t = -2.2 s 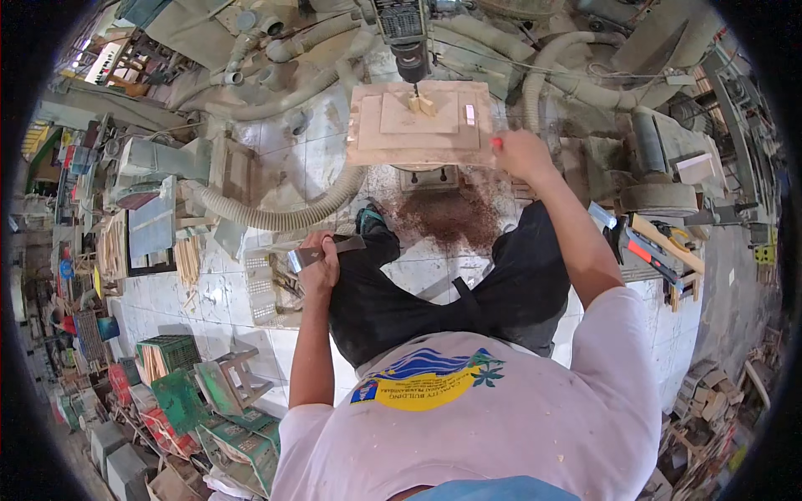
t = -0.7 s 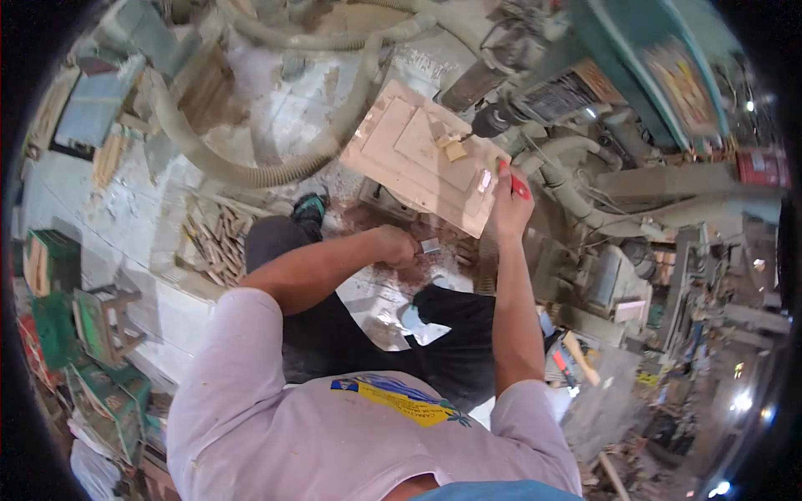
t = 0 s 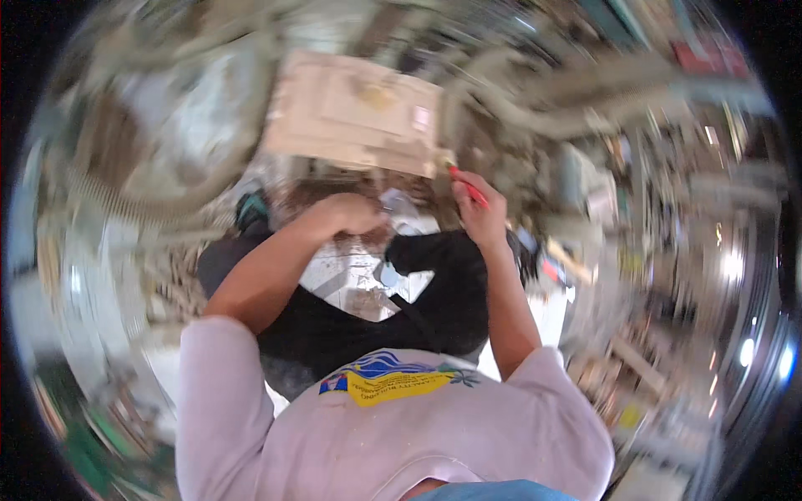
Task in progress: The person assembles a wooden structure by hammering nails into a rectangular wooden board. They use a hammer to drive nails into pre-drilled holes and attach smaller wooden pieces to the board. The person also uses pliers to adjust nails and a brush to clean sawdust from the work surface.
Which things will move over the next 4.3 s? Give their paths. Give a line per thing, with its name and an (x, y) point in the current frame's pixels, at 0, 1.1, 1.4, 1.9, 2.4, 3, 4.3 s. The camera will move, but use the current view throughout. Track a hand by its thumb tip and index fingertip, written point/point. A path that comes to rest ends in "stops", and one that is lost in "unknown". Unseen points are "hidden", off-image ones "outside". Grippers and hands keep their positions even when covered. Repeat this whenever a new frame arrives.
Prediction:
flat metal pry bar: (391, 204) (410, 194) (389, 192) (419, 187) (418, 189) (432, 174) (390, 181)
red-handled brush: (467, 187) (563, 246) stops
left hand: (390, 218)/(367, 220) (409, 203)/(393, 206) (409, 221)/(410, 219) (428, 209)/(429, 208) (430, 205)/(429, 205) (442, 189)/(442, 182) (406, 195)/(417, 183)
right hand: (458, 184)/(458, 174) (532, 234)/(537, 223) (425, 252)/(432, 239) (430, 230)/(439, 219) (474, 223)/(453, 215) (497, 173)/(476, 158) (412, 214)/(414, 194)

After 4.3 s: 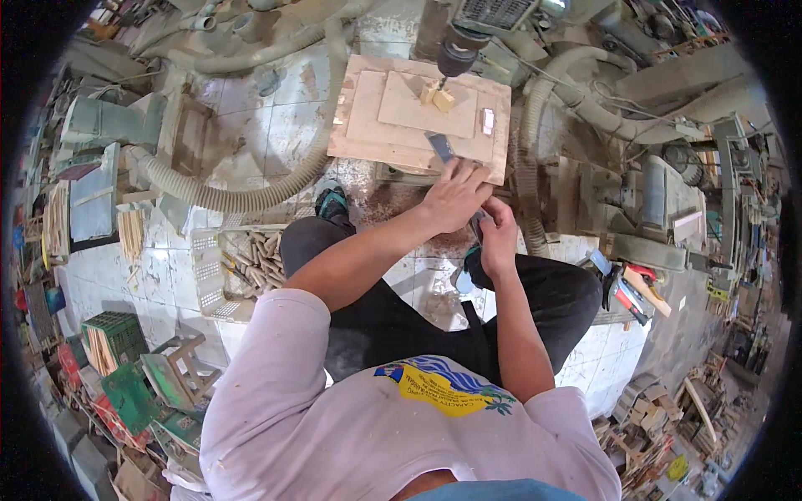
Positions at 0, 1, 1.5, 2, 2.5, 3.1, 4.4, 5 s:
flat metal pry bar: (460, 185) (435, 171) (437, 170) (464, 206) (498, 152) (530, 145) (592, 129) (547, 92)
left hand: (474, 200)/(487, 188) (378, 120)/(373, 108) (387, 113)/(385, 107) (380, 111)/(368, 107) (427, 122)/(433, 131) (426, 124)/(430, 128) (429, 127)/(435, 132) (438, 124)/(447, 132)
right hand: (482, 220)/(485, 199) (450, 205)/(444, 196) (447, 196)/(443, 187) (485, 248)/(481, 241) (511, 191)/(509, 182) (539, 174)/(544, 162) (561, 131)/(562, 134) (515, 90)/(518, 94)

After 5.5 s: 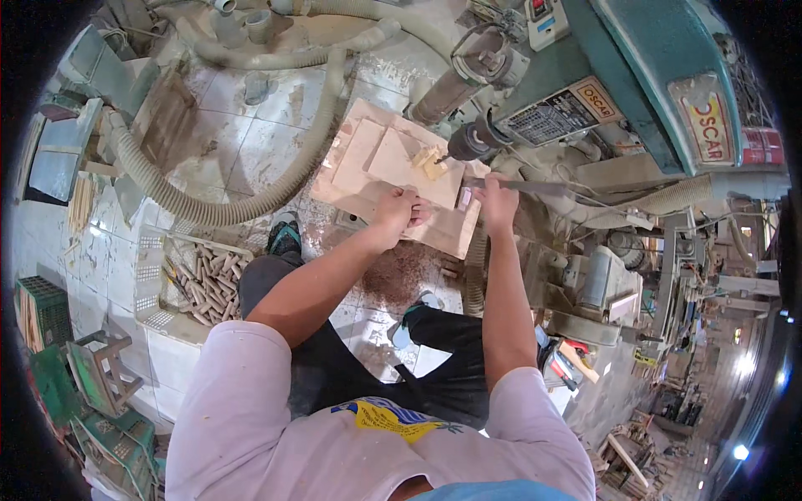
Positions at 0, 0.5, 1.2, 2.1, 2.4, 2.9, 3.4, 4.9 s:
flat metal pry bar: (516, 185) (516, 242) (437, 99) (361, 110) (347, 126) (482, 308) (489, 330) (451, 201)
wooden board with small blocks attached: (417, 168) (411, 167) (421, 164) (435, 160) (439, 160) (416, 173) (413, 166) (412, 304)
left hand: (415, 189)/(420, 197) (398, 173)/(399, 179) (407, 172)/(411, 182) (414, 168)/(413, 170) (420, 165)/(419, 163) (395, 180)/(400, 189) (385, 178)/(395, 154) (376, 307)/(385, 295)
right hand: (490, 173)/(491, 175) (499, 225)/(499, 225) (418, 94)/(422, 96) (358, 118)/(365, 108) (323, 125)/(319, 114) (454, 283)/(453, 270) (490, 317)/(483, 312) (450, 291)/(447, 266)

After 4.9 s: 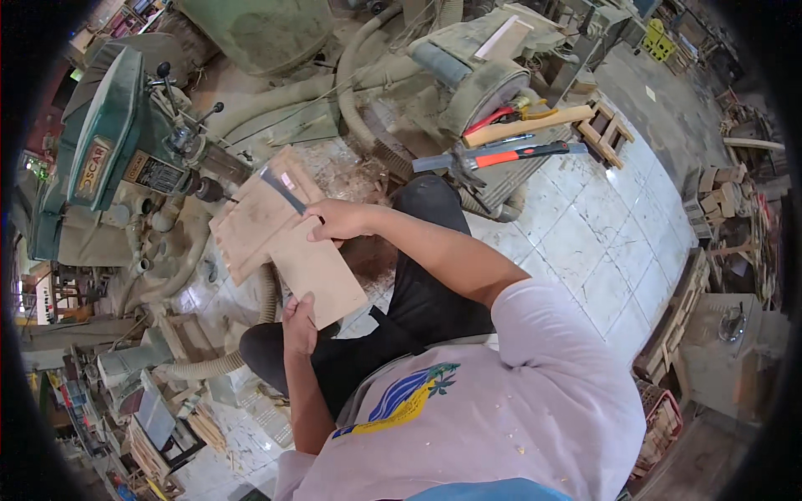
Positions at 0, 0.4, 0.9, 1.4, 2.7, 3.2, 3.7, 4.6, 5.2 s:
wooden board with small blocks attached: (316, 272) (329, 293) (335, 292) (311, 274) (310, 269) (313, 267) (322, 271) stops
claw hammer with orange and black handle: (505, 157) (505, 157) (505, 157) (504, 155) (290, 247) (290, 238) (288, 230) (290, 237) (296, 243)
left hand: (309, 297)/(311, 284) (302, 286)/(309, 271) (307, 282)/(316, 275) (285, 269)/(295, 262) (287, 267)/(295, 263) (288, 265)/(295, 261) (293, 252)/(304, 251) (298, 243)/(303, 244) (299, 244)/(301, 244)
right hand: (310, 242)/(304, 230) (318, 263)/(321, 255) (327, 250)/(320, 236) (521, 160)/(505, 142) (301, 243)/(287, 229) (302, 241)/(291, 224) (300, 230)/(287, 214) (304, 240)/(291, 223) (309, 240)/(295, 227)

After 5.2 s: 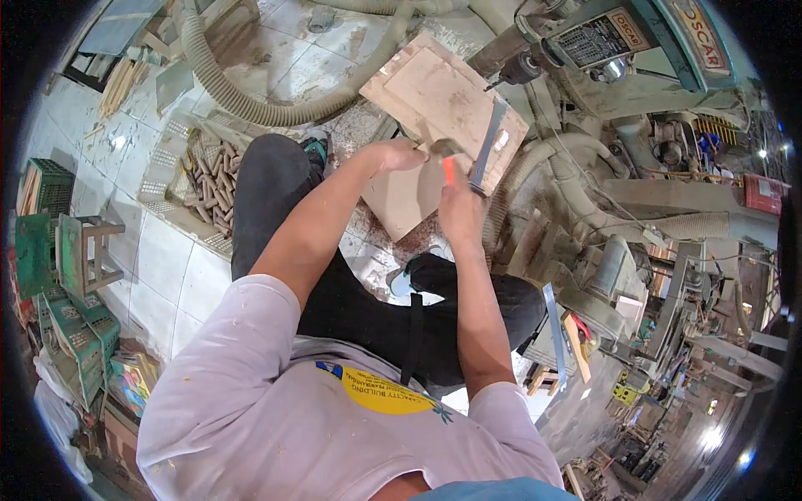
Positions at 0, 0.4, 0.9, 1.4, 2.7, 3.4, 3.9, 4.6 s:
wooden board with small blocks attached: (406, 190) (414, 147) (391, 144) (391, 175) (393, 169) (388, 173) (360, 144) (365, 144)
claw hammer with orange and black handle: (450, 174) (482, 177) (466, 178) (460, 174) (452, 163) (457, 163) (453, 148) (431, 131)
left hand: (430, 162)/(419, 153) (397, 112)/(406, 120) (348, 140)/(359, 132) (355, 127)/(346, 111) (402, 137)/(383, 138) (394, 142)/(375, 143) (349, 117)/(342, 132) (353, 118)/(341, 128)
right hand: (451, 185)/(458, 161) (470, 172)/(473, 173) (453, 170)/(454, 168) (441, 178)/(448, 167) (448, 176)/(462, 150) (456, 172)/(469, 149) (451, 157)/(464, 134) (426, 143)/(439, 119)

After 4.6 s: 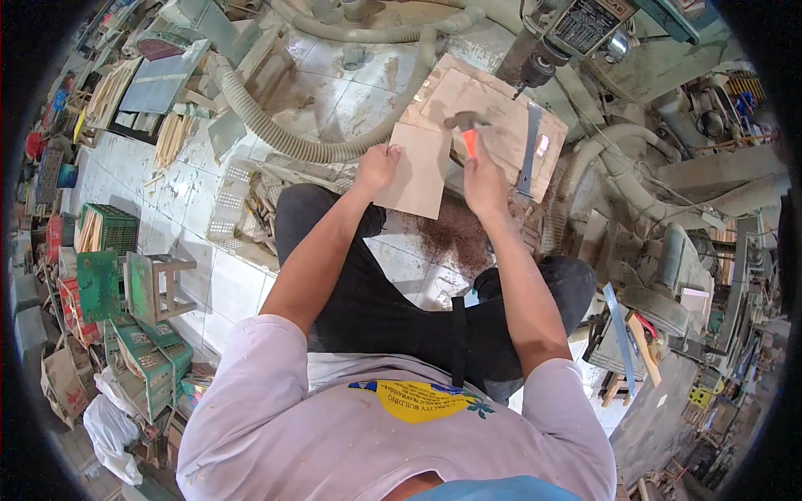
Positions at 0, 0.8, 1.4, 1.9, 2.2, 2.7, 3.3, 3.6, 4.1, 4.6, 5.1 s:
wooden board with small blocks attached: (414, 170) (410, 169) (397, 174) (452, 212) (464, 212) (480, 223) (477, 204) (478, 210) (476, 221) (460, 238) (447, 215)
claw hammer with orange and black handle: (471, 148) (475, 153) (498, 123) (495, 137) stops
left hand: (398, 147)/(389, 158) (392, 144)/(384, 153) (375, 154)/(418, 172) (446, 177)/(493, 206) (451, 167)/(505, 199) (491, 196)/(505, 211) (494, 182)/(508, 192) (495, 188)/(506, 198) (497, 199)/(506, 206) (489, 210)/(504, 206) (461, 185)/(481, 193)
right hand: (468, 160)/(476, 135) (476, 166)/(483, 138) (468, 129)/(469, 124) (486, 172)/(484, 165) (519, 188)/(521, 181) (521, 200)/(524, 197) (522, 178)/(524, 178) (523, 184)/(525, 182) (519, 194)/(522, 190) (505, 200)/(506, 192) (498, 194)/(500, 194)

